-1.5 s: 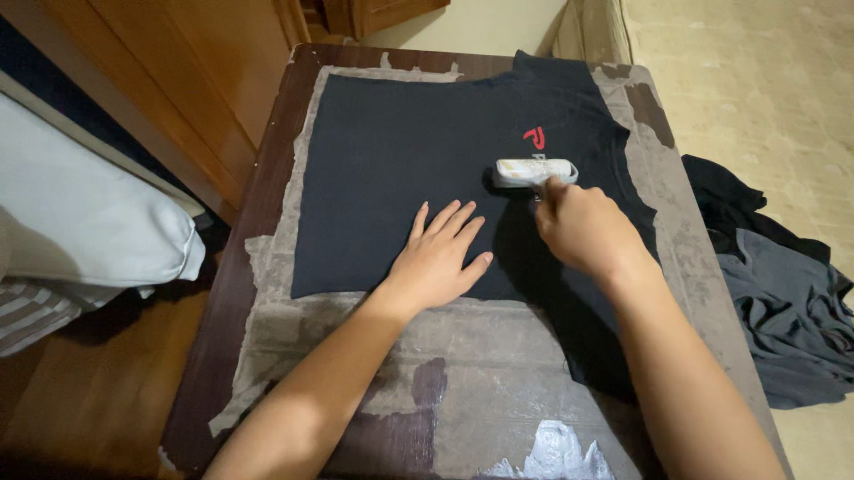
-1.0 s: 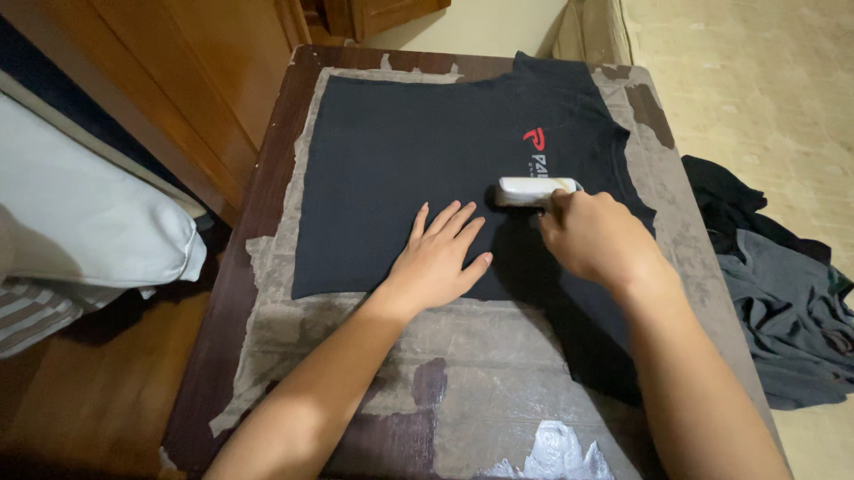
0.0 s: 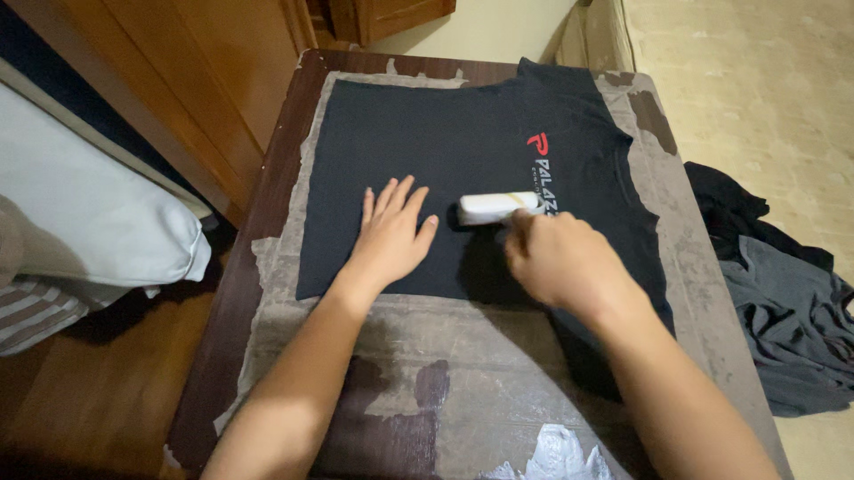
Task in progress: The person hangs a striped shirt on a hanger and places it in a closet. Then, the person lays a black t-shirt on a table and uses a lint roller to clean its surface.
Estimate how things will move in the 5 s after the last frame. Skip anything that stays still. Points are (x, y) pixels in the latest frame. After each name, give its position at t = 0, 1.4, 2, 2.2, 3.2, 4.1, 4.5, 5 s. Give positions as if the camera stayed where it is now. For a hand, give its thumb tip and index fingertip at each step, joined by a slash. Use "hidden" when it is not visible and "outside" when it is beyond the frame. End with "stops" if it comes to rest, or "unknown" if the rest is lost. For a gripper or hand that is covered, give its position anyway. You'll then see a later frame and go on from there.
white lint roller: (500, 213) (488, 176) (490, 185) (489, 205) (421, 207) (425, 166) (424, 170) (423, 191)
left hand: (432, 220)/(421, 188) (428, 221)/(413, 191) (428, 221)/(413, 190) (428, 221)/(414, 191) (430, 248)/(408, 206) (431, 209)/(417, 169) (432, 212)/(416, 171) (430, 235)/(413, 192)
right hand: (513, 233)/(522, 232) (482, 204)/(497, 199) (482, 223)/(499, 215) (481, 233)/(499, 232) (490, 245)/(499, 205) stops

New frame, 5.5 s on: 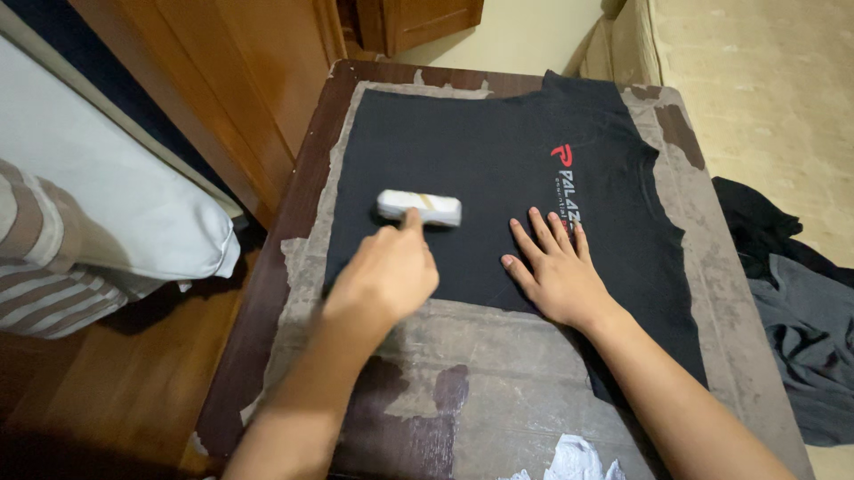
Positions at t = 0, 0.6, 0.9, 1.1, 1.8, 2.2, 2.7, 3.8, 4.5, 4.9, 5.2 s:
white lint roller: (418, 212) (392, 170) (390, 174) (390, 176) (385, 193) (383, 199) (347, 208) (356, 168) (361, 200) (453, 164) (446, 169)
left hand: (414, 246)/(403, 211) (391, 207)/(382, 174) (387, 210)/(376, 179) (387, 212)/(379, 178) (379, 230)/(371, 195) (374, 233)/(366, 199) (334, 230)/(335, 202) (352, 200)/(343, 169) (347, 228)/(344, 200) (433, 209)/(423, 171) (428, 223)/(417, 184)
right hand: (507, 261)/(516, 221) (507, 262)/(515, 222) (507, 262)/(515, 222) (506, 263)/(514, 222) (508, 262)/(515, 222) (507, 263)/(515, 223) (509, 264)/(515, 224) (510, 265)/(517, 224) (513, 259)/(520, 220) (566, 213)/(570, 185) (594, 227)/(598, 195)

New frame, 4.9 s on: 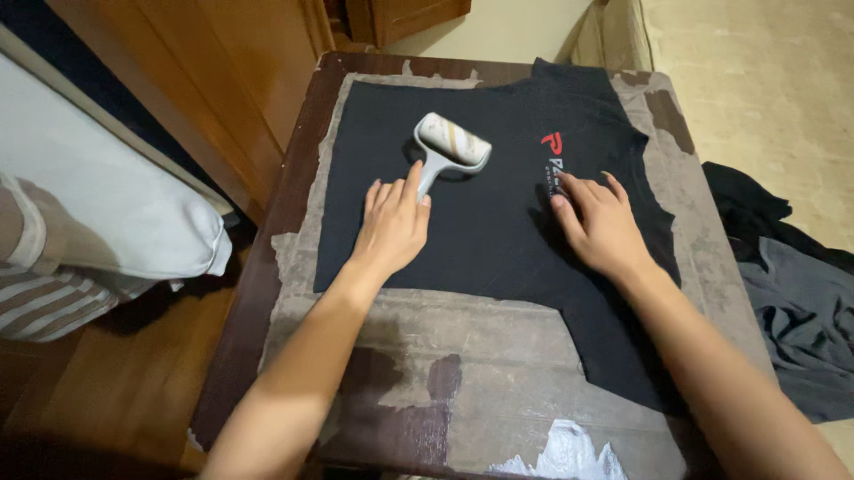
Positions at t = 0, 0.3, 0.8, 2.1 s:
white lint roller: (446, 153) (438, 159) (444, 203) (637, 206)
black t-shirt with red and white logo: (494, 191) (494, 194) (513, 240) (511, 256)
left hand: (426, 199)/(416, 161) (421, 212)/(410, 174) (426, 265)/(414, 224) (534, 277)/(534, 243)
right hand: (559, 200)/(562, 173) (586, 214)/(590, 182) (596, 285)/(607, 250) (652, 223)/(669, 226)

